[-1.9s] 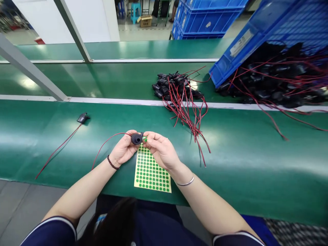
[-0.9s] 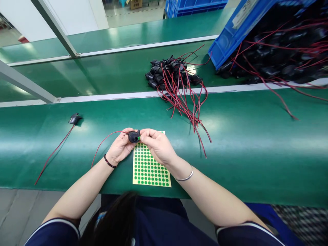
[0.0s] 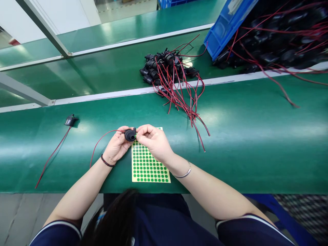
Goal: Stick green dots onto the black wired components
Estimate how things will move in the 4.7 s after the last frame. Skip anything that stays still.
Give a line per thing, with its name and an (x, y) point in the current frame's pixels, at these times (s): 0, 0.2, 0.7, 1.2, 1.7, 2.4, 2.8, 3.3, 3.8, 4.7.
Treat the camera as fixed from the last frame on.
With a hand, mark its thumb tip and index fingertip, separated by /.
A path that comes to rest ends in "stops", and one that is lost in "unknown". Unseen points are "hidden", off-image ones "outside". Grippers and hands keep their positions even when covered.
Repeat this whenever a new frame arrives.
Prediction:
green dot sticker: (135, 137) (135, 137) (134, 138) (133, 137) (132, 135) (131, 133) (131, 133) (133, 136) (134, 137) (130, 131)
left hand: (126, 133)/(126, 129) (127, 136)/(126, 129) (127, 136)/(126, 130) (127, 137)/(125, 131) (123, 134)/(121, 129) (123, 137)/(120, 130) (123, 138)/(120, 130) (124, 139)/(120, 132) (125, 141)/(118, 134) (123, 135)/(118, 129)
right hand: (136, 137)/(139, 137) (135, 138)/(139, 138) (133, 139)/(138, 133) (133, 140)/(137, 127) (133, 136)/(137, 128) (136, 138)/(131, 135) (136, 138)/(130, 135) (137, 138)/(133, 137) (137, 137)/(133, 139) (133, 141)/(129, 142)

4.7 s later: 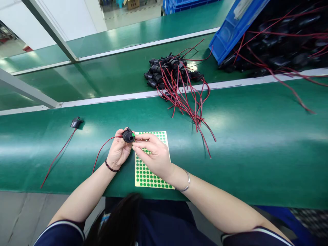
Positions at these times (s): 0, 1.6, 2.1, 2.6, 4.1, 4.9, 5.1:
black component with red wire: (128, 135) (123, 129) (88, 122) stops
green dot sticker: (133, 135) (127, 124) hidden hidden hidden hidden hidden
left hand: (126, 139)/(122, 132) (120, 127)/(123, 127) (91, 126)/(89, 121) (69, 138)/(69, 129) (138, 134)/(140, 130) (139, 133)/(145, 127) (144, 110)/(146, 103)
right hand: (136, 145)/(132, 146) (141, 137)/(137, 135) (141, 136)/(141, 133) (141, 134)/(141, 132) (143, 128)/(142, 130) (146, 127)/(145, 128) (156, 118)/(154, 119)

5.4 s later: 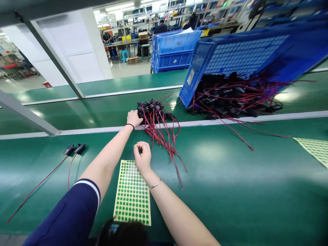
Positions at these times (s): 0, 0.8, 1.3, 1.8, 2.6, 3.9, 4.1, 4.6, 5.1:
black component with red wire: (140, 113) (100, 141) (111, 160) (111, 161) (118, 161) (119, 165) stops
green dot sticker: hidden hidden (124, 160) (123, 159) (124, 160) (123, 167) stops
left hand: (142, 119)/(139, 113) (100, 142)/(97, 137) (120, 162)/(118, 157) (121, 161)/(115, 159) (123, 165)/(120, 156) (122, 169)/(122, 162) stops
right hand: (137, 146)/(136, 148) (133, 149)/(135, 150) (123, 160)/(126, 162) (122, 162)/(125, 159) (124, 159)/(126, 161) (123, 168)/(125, 169) (123, 169)/(125, 170) (123, 169)/(124, 170) (121, 168)/(125, 165)

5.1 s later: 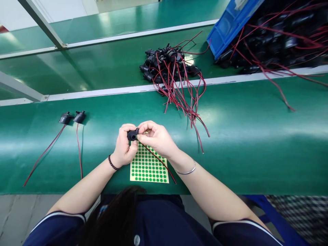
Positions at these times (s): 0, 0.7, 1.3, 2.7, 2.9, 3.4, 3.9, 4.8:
left hand: (136, 140)/(136, 131) (136, 140)/(135, 130) (136, 140)/(137, 131) (134, 137)/(133, 129) (134, 136)/(133, 129) (134, 135)/(133, 128) stops
right hand: (137, 138)/(140, 134) (135, 138)/(140, 133) (136, 138)/(139, 132) (136, 133)/(135, 134) (135, 133)/(135, 133) stops

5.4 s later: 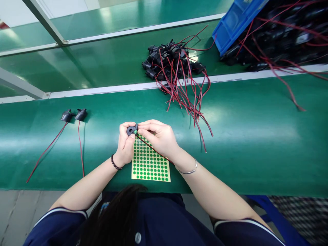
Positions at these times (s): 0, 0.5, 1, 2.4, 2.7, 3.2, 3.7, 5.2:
black component with red wire: (131, 131) (132, 131) (132, 131) (133, 132) (133, 132) (132, 133) (130, 127) (95, 117)
left hand: (132, 134)/(132, 126) (133, 134)/(133, 126) (134, 136)/(134, 127) (136, 137)/(135, 128) (135, 137)/(135, 128) (135, 137)/(135, 128) (131, 131)/(129, 124) (141, 137)/(139, 126)
right hand: (137, 130)/(135, 131) (136, 132)/(135, 130) (135, 133)/(135, 131) (137, 132)/(138, 132) (137, 132)/(139, 132) (135, 134)/(138, 132) (141, 126)/(137, 124) (138, 125)/(140, 126)

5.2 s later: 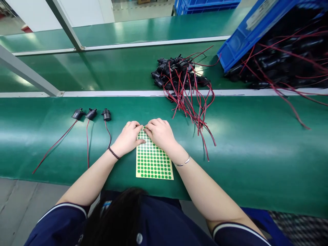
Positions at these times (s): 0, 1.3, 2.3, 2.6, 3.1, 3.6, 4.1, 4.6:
black component with red wire: hidden hidden hidden hidden hidden (169, 75) (154, 79) (144, 134)
sheet of green dot stickers: (154, 154) (158, 154) (161, 150) (163, 145) (157, 149) stops
left hand: (146, 141)/(146, 129) (141, 128)/(143, 129) (145, 127)/(143, 128) (146, 127)/(144, 128) (154, 108)/(155, 101) (181, 58)/(175, 59) (144, 32)/(139, 46) (121, 108)/(119, 112)
right hand: (145, 128)/(146, 130) (144, 128)/(143, 127) (145, 127)/(144, 128) (145, 127)/(145, 129) (155, 118)/(155, 121) (152, 122)/(151, 125) (169, 109)/(167, 109) (149, 131)/(148, 115)

